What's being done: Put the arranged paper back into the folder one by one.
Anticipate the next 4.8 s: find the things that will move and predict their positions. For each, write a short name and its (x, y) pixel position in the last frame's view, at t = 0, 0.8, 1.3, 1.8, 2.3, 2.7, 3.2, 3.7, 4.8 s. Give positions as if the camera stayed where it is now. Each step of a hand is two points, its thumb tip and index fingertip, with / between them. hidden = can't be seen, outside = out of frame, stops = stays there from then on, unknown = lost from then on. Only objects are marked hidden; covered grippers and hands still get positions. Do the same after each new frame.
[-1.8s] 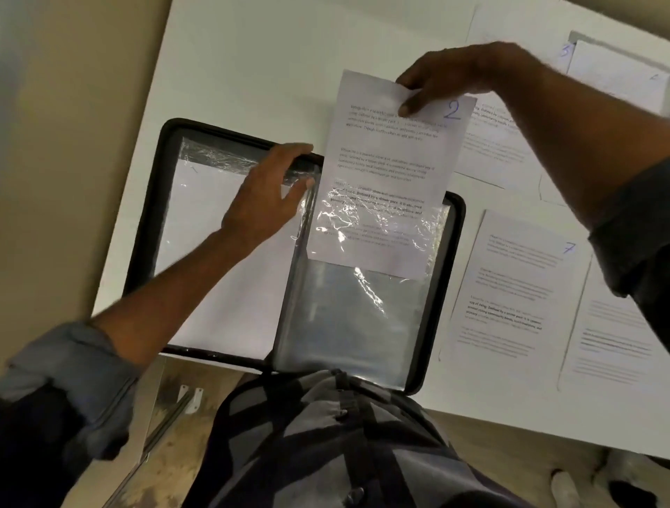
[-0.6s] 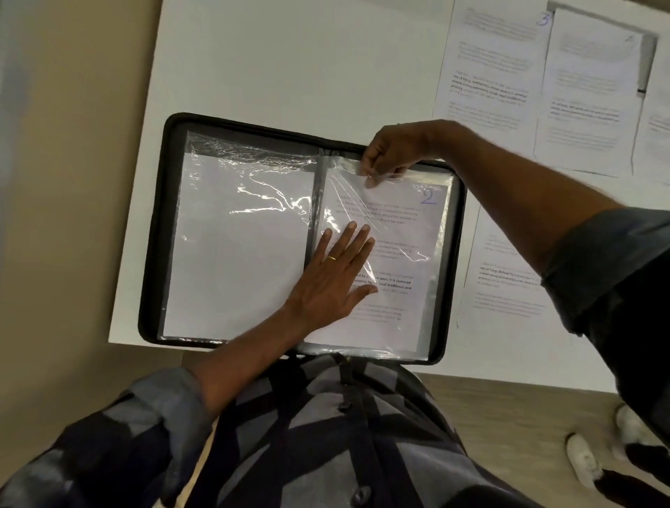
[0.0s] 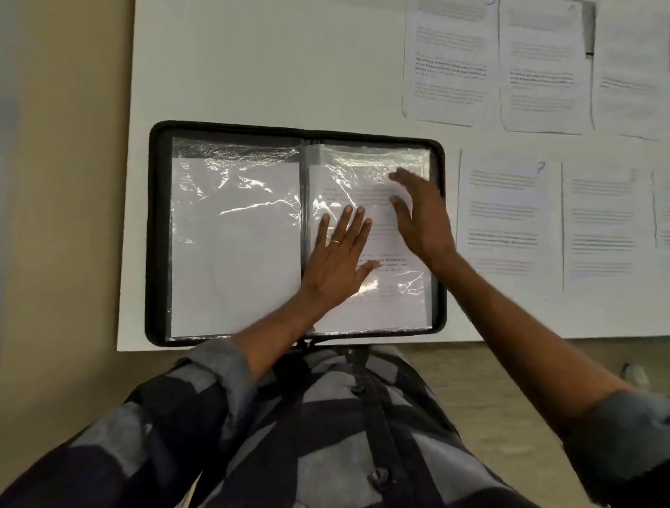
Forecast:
printed sheet numbered 2: (368, 247) (367, 267) (284, 265) (237, 244) stops
printed sheet numbered 3: (451, 58) (451, 58) (451, 58) (451, 58) (451, 58) (451, 58) (451, 58) (450, 56) (468, 51)
black folder with clear plastic sleeves: (301, 235) (308, 257) (312, 275) (304, 242) stops
left hand: (374, 261)/(363, 220) (432, 288)/(405, 255) (268, 288)/(245, 224) (222, 295)/(194, 263) (323, 266)/(299, 220) (421, 178)/(394, 131) (450, 129)/(438, 98) (443, 77)/(396, 74) (402, 116)/(397, 100)
right hand: (393, 213)/(394, 193) (418, 318)/(422, 303) (345, 341)/(335, 308) (356, 303)/(370, 264) (390, 255)/(413, 214) (453, 164)/(471, 132) (463, 126)/(465, 105) (462, 130)/(463, 105) (531, 68)/(530, 60)

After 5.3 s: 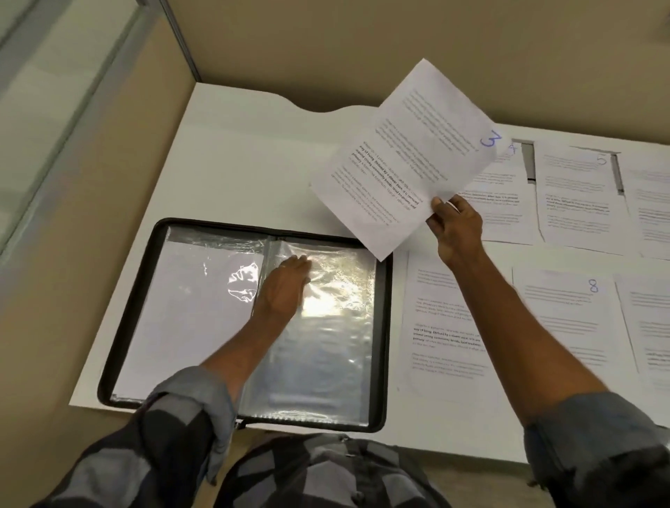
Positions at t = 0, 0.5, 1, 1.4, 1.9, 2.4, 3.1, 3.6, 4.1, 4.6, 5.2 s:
printed sheet numbered 3: (408, 160) (374, 140) (328, 167) (330, 171) (339, 173) (336, 177) (327, 187) (314, 188) (325, 181) (326, 199) (319, 230)
left hand: (304, 275)/(307, 265) (301, 279)/(308, 270) (308, 274)/(308, 249) (301, 257)/(299, 243) (286, 248)/(284, 242) (284, 252)/(285, 234) (297, 242)/(282, 238) (295, 250)/(309, 238) (289, 232)/(281, 199) (287, 215)/(285, 202) (286, 219)/(287, 203)
right hand: (432, 203)/(436, 195) (387, 196)/(391, 187) (360, 193)/(361, 186) (364, 189)/(365, 182) (370, 193)/(368, 182) (367, 196)/(363, 185) (360, 202)/(355, 190) (353, 193)/(350, 184) (363, 191)/(361, 183) (363, 210)/(362, 205) (358, 215)/(358, 208)

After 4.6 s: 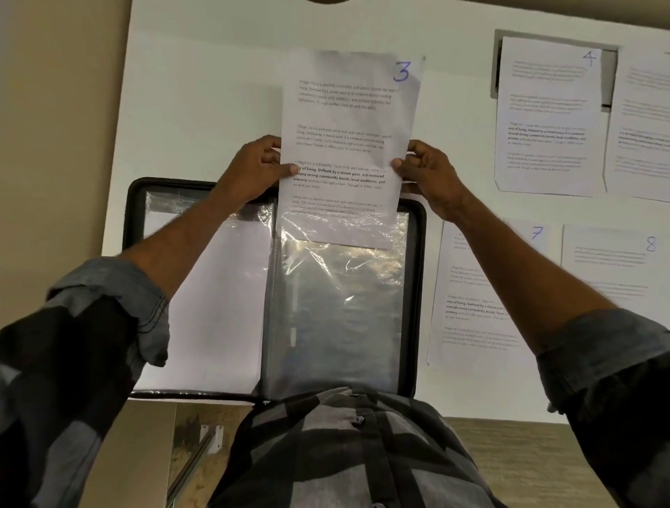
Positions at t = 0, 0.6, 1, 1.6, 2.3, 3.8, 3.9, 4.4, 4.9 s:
printed sheet numbered 3: (347, 150) (339, 191) (334, 207) (337, 288) (333, 309) (219, 280) (203, 281) stops
black folder with clear plastic sleeves: (268, 293) (268, 293) (268, 293) (268, 293) (268, 293) (277, 305) (269, 294) stops
left hand: (297, 173)/(291, 152) (296, 178)/(294, 153) (295, 196)/(287, 163) (317, 307)/(305, 265) (372, 362)/(351, 307) (151, 393)/(126, 352) (163, 380)/(132, 350) (280, 364)/(261, 318) (458, 303)/(436, 247)
right hand: (394, 164)/(392, 154) (389, 170)/(386, 157) (338, 140)/(329, 131) (339, 224)/(333, 224) (357, 224)/(350, 210) (262, 379)/(251, 341) (280, 375)/(276, 332) (363, 359)/(388, 314) (515, 295)/(539, 251)

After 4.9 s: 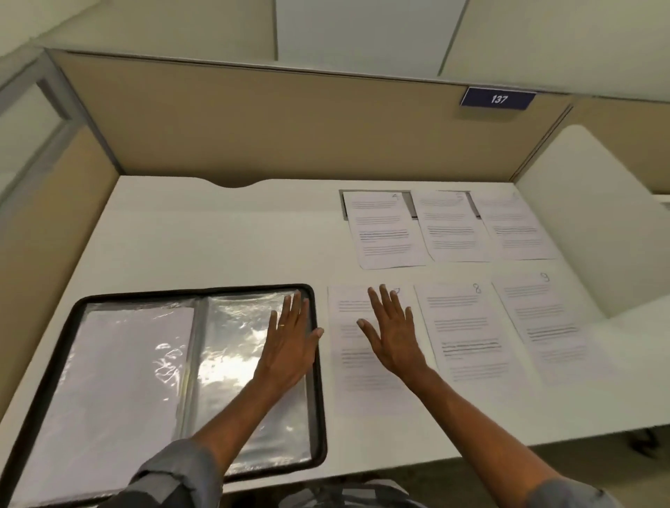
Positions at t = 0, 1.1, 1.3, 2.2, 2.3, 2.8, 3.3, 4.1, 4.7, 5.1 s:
printed sheet numbered 4: (385, 228) (381, 228) (381, 230) (375, 251) (366, 262) (319, 291) (308, 251) (287, 213) (265, 204) (260, 213)
left hand: (321, 325)/(306, 296) (378, 237)/(347, 238) (377, 233)/(362, 234) (358, 269)/(354, 262) (350, 280)/(343, 272) (289, 313)/(284, 304) (227, 341)/(230, 318) (228, 329)/(228, 320) (237, 318)/(238, 302) (234, 309)/(240, 301)
right hand: (365, 317)/(375, 288) (401, 270)/(401, 255) (401, 271)/(400, 255) (416, 251)/(413, 244) (410, 261)/(406, 255) (355, 291)/(351, 286) (325, 276)/(325, 270) (291, 250)/(294, 241) (277, 239)/(277, 228) (273, 243)/(274, 233)

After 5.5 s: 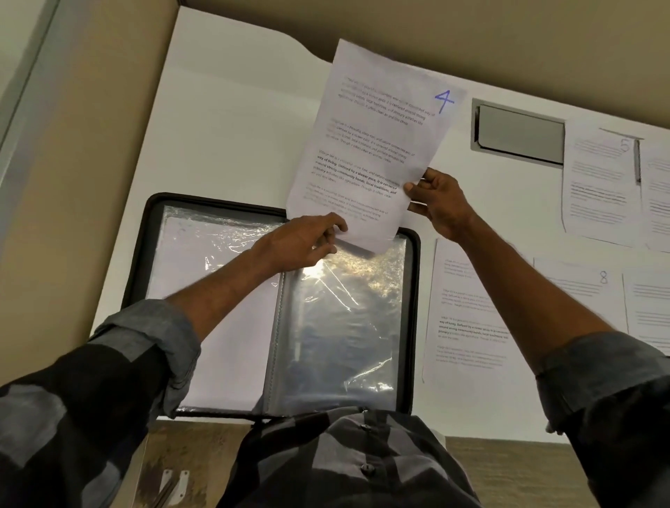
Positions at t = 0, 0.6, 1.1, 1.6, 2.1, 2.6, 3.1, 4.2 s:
printed sheet numbered 4: (372, 150) (374, 152) (370, 148) (381, 156) (384, 158) (385, 162) (379, 156) (366, 164)
left hand: (333, 253)/(341, 233) (315, 249)/(302, 228) (305, 239)/(298, 193) (307, 214)/(290, 187) (312, 222)/(301, 212) (330, 245)/(333, 224) (330, 238)/(325, 230) (321, 243)/(319, 232)
right hand: (405, 188)/(402, 173) (406, 185)/(401, 170) (405, 183)/(400, 168) (409, 197)/(404, 184) (409, 200)/(408, 186) (412, 203)/(410, 187) (410, 197)/(404, 182) (387, 195)/(388, 176)

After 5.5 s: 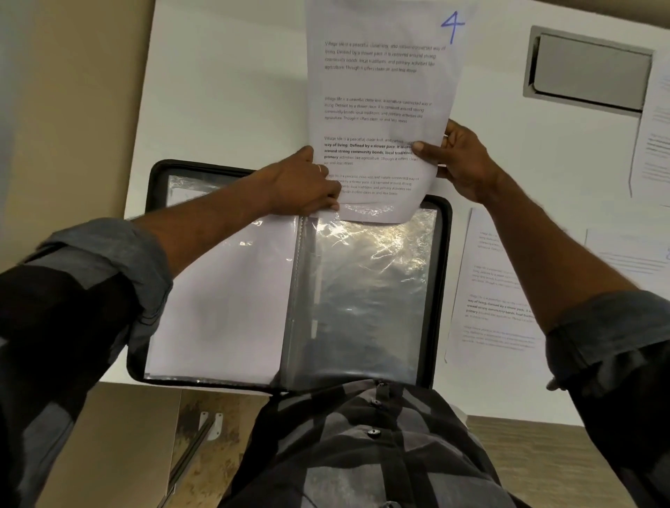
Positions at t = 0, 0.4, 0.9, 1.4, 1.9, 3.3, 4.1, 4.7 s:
printed sheet numbered 4: (382, 108) (377, 149) (374, 165) (371, 176) (359, 216) (354, 307) (358, 313) (285, 325)
black folder with clear plastic sleeves: (294, 280) (294, 280) (294, 280) (294, 280) (294, 280) (294, 280) (294, 280) (299, 314)
left hand: (336, 205)/(323, 197) (325, 154)/(300, 118) (333, 180)/(319, 159) (328, 158)/(320, 148) (314, 179)/(314, 166) (347, 327)/(331, 280) (382, 354)/(378, 320) (304, 432)/(241, 376)
right hand: (414, 151)/(413, 129) (411, 166)/(407, 150) (425, 147)/(423, 137) (421, 145)/(421, 135) (421, 167)/(427, 151) (361, 234)/(348, 227) (431, 340)/(427, 313) (282, 419)/(280, 361)

